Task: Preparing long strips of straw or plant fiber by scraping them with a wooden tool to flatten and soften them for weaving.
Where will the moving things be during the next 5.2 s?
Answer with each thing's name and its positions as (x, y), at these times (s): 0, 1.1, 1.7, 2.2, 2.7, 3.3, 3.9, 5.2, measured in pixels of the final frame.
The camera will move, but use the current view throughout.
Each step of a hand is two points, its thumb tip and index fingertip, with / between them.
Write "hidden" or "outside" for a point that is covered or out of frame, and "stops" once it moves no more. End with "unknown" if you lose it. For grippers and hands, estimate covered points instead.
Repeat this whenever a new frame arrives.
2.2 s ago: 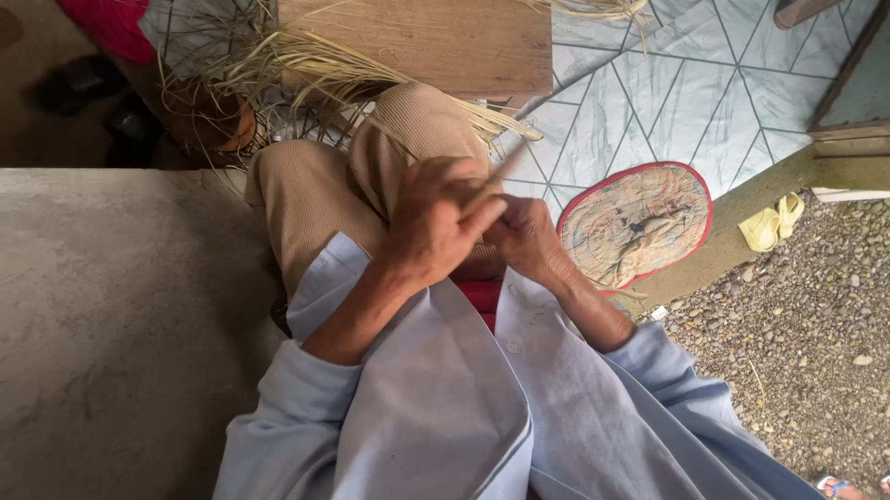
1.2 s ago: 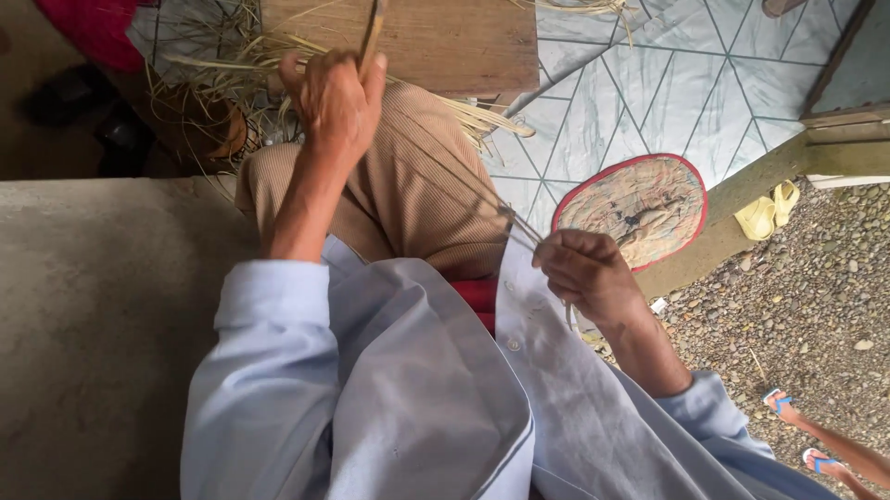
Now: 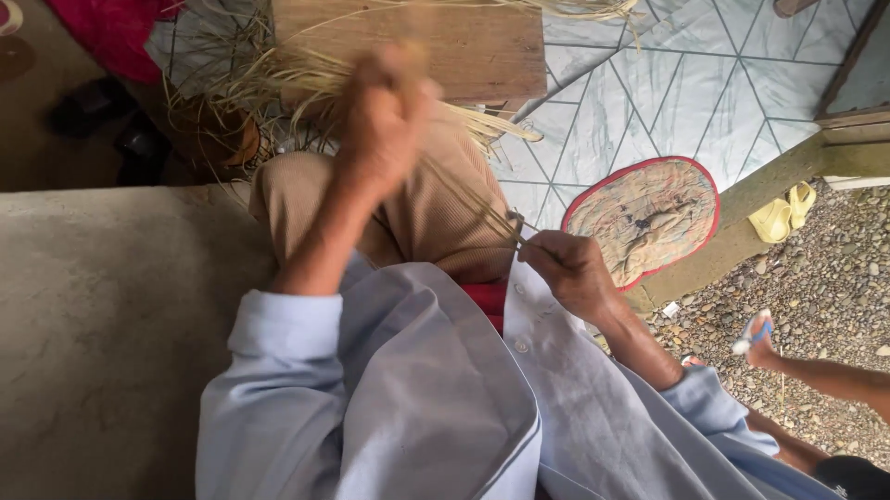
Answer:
flat wooden scraping tool: (409, 81) (373, 71) (538, 191) (420, 79) (546, 212) (406, 95) (498, 157) (488, 256)
small bunch of straw strips: (452, 183) (450, 163) (436, 167) (460, 172) (454, 176) (456, 181) (397, 155) (429, 159)
left hand: (418, 80)/(429, 83) (394, 71)/(377, 81) (543, 195)/(520, 207) (436, 87)/(413, 104) (548, 229)/(563, 223) (415, 94)/(404, 117) (504, 163)/(480, 179) (523, 223)/(514, 225)
right hand: (525, 251)/(527, 269) (535, 253)/(532, 269) (519, 242)/(520, 255) (562, 274)/(556, 283) (529, 234)/(534, 251) (565, 269)/(561, 281) (479, 208)/(485, 226) (523, 221)/(524, 240)

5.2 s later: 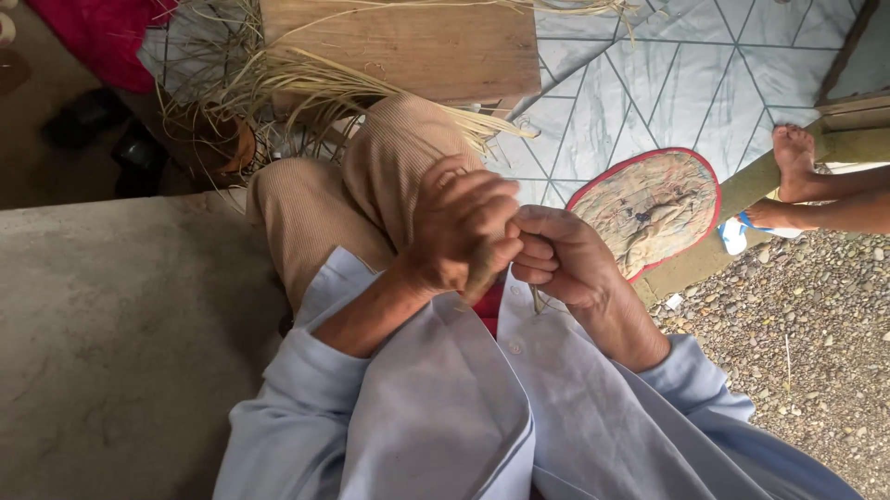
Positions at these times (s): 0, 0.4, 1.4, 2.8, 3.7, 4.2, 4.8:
flat wooden scraping tool: (483, 257) (400, 142) (513, 188) (385, 116) (483, 150) (313, 92) (308, 142)
small bunch of straw strips: (420, 160) (467, 181) (415, 170) (449, 178) (453, 188) (587, 183) (417, 161)
left hand: (517, 222)/(508, 224) (436, 115)/(395, 107) (523, 188)/(493, 209) (410, 101)/(392, 92) (491, 161)/(476, 179) (340, 90)/(336, 123) (359, 126)/(355, 138)
right hand: (518, 219)/(520, 239) (503, 234)/(502, 258) (497, 232)/(517, 255) (504, 244)/(505, 268) (494, 237)/(507, 261) (580, 221)/(567, 235) (514, 220)/(510, 223)

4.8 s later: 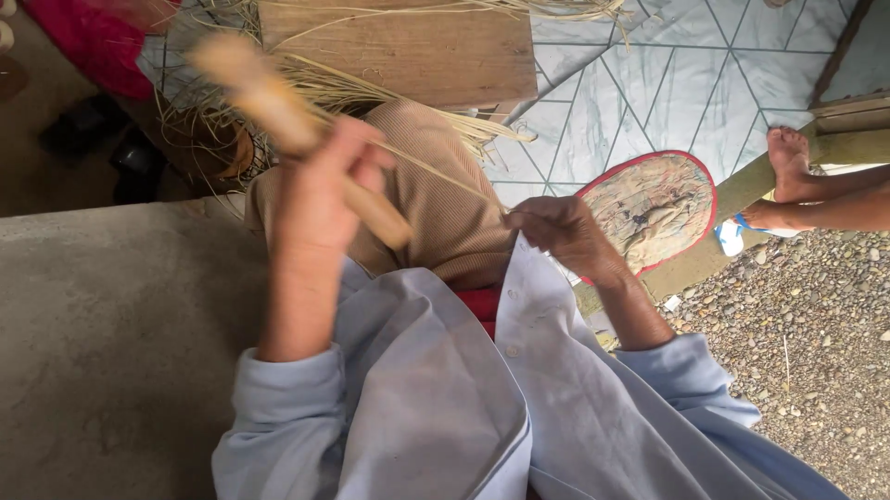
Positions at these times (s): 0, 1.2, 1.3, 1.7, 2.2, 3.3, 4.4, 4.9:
flat wooden scraping tool: (309, 146) (385, 188) (294, 163) (401, 177) (318, 148) (421, 200) (490, 192) (472, 172)
small bunch of straw strips: (417, 164) (433, 189) (390, 165) (386, 120) (335, 124) (435, 16) (378, 156) (393, 168)
left hand: (359, 130)/(356, 141) (422, 173)/(416, 181) (350, 144)/(348, 151) (443, 164)/(434, 158) (367, 130)/(378, 138) (452, 179)/(432, 168) (520, 198)/(488, 214) (489, 169)/(467, 191)
right hand: (513, 223)/(509, 226) (458, 199)/(455, 211) (476, 195)/(477, 210) (465, 191)/(459, 197) (503, 180)/(510, 180) (514, 152)/(518, 118) (498, 217)/(506, 228) (492, 231)/(502, 257)

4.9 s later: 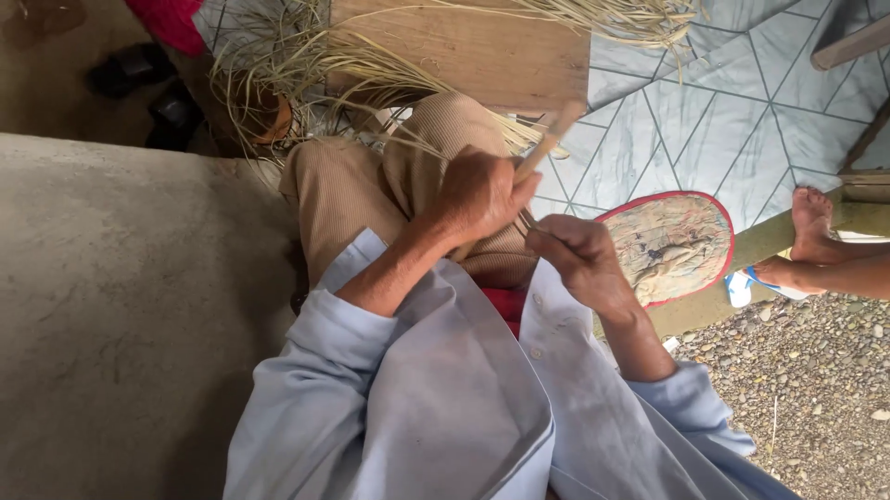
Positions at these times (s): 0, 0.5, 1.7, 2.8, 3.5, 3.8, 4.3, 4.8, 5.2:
flat wooden scraping tool: (520, 172) (398, 104) (429, 100) (549, 208) (436, 107) (368, 91) (490, 154) (426, 112) (346, 98)
small bunch of straw strips: (445, 156) (517, 195) (486, 175) (441, 160) (522, 211) (536, 219) (413, 152) (458, 176) (463, 174)
left hand: (539, 172)/(510, 190) (416, 95)/(408, 125) (454, 92)/(440, 103) (571, 216)/(537, 223) (452, 99)/(443, 126) (390, 77)/(383, 105) (508, 157)/(486, 171) (443, 121)/(425, 137) (375, 87)/(362, 109)
right hand: (531, 233)/(536, 259) (729, 315)/(733, 293) (543, 248)/(533, 270) (538, 245)/(549, 271) (672, 355)/(647, 366) (815, 366)/(757, 369) (495, 189)/(489, 186) (527, 225)/(526, 236) (550, 236)/(550, 249)

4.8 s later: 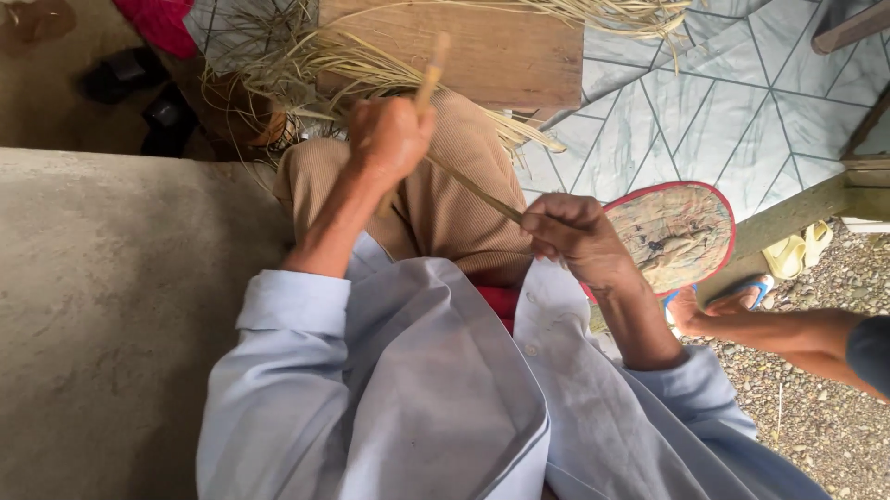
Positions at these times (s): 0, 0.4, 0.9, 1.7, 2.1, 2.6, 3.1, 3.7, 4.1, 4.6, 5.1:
flat wooden scraping tool: (419, 108) (337, 96) (309, 35) (299, 71) (270, 82) (336, 176) stops
small bunch of straw strips: (452, 172) (457, 170) (410, 94) (390, 84) hidden hidden hidden hidden hidden hidden hidden
left hand: (436, 117)/(419, 134) (366, 84)/(354, 106) (329, 54)/(315, 64) (301, 88)/(288, 91) (290, 86)/(281, 75) (349, 152)/(361, 152) stops
right hand: (523, 220)/(522, 232) (547, 231)/(546, 244) (522, 138)/(516, 146) (494, 144)/(503, 156) (548, 109)/(545, 124) (566, 44)/(583, 36) (555, 55)/(556, 49) (557, 44)/(554, 22) (551, 48)/(549, 47) (546, 43)/(547, 37) (541, 42)/(542, 29)

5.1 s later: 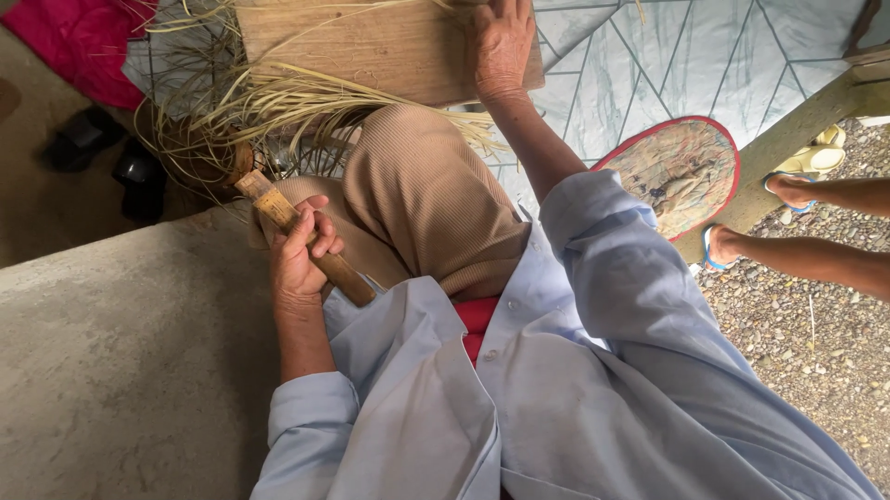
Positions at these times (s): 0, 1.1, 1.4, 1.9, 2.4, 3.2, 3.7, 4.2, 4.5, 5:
flat wooden scraping tool: (306, 239) (352, 180) (357, 165) (334, 172) (340, 182) (305, 141) (89, 350) (206, 234) (333, 197) (201, 237)
small bunch of straw strips: hidden (356, 82) (354, 90) (323, 83) (335, 105) (320, 103) (255, 166) (291, 184) (352, 154) (316, 174)
left hand: (307, 209)/(322, 202) (370, 144)/(384, 162) (384, 132)/(396, 138) (362, 139)/(357, 155) (367, 149)/(375, 158) (347, 147)/(345, 150) (203, 294)/(192, 326) (276, 201)/(258, 218) (382, 205)/(368, 212) (253, 220)/(238, 231)
right hand: (486, 29)/(484, 16) (400, 151)/(400, 153) (387, 171)/(389, 174) (400, 91)/(409, 91) (340, 66)/(349, 70) (329, 65)/(326, 113) (331, 12)/(321, 6) (354, 129)/(351, 114) (364, 138)/(365, 125) (596, 18)/(584, 13)

